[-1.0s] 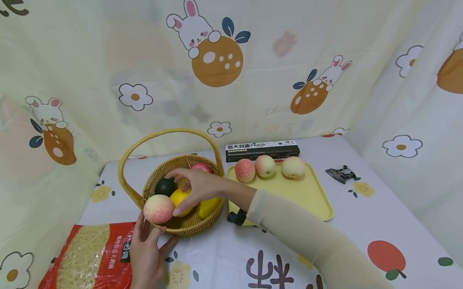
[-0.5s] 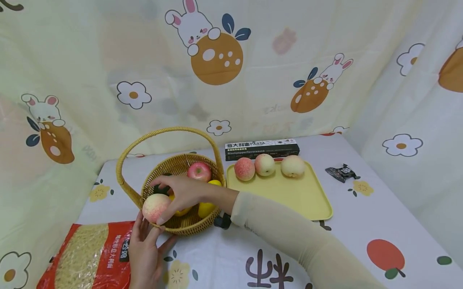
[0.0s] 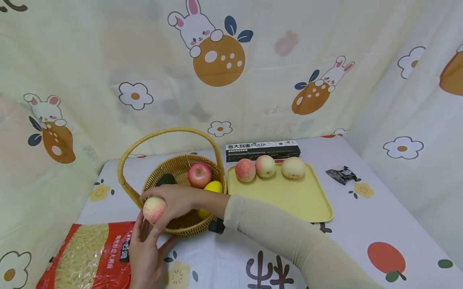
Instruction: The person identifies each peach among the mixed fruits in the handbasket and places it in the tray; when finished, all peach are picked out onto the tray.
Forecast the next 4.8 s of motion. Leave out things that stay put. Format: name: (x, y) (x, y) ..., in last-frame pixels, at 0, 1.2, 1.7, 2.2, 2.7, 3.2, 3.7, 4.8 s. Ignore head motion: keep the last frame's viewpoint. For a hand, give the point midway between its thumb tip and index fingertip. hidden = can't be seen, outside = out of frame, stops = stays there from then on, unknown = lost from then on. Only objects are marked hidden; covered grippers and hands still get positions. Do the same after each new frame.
pink and cream peach: (156, 210) (155, 207) (160, 196) (168, 194) (200, 186) (238, 184) (272, 181) (255, 192)
right hand: (157, 213) (156, 212) (162, 201) (171, 198) (201, 190) (238, 189) (270, 185) (258, 193)

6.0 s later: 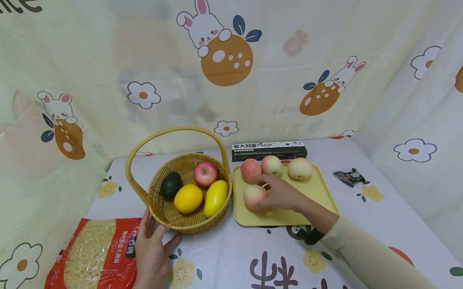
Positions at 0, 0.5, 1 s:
right hand: (262, 192) (272, 192) (290, 196)

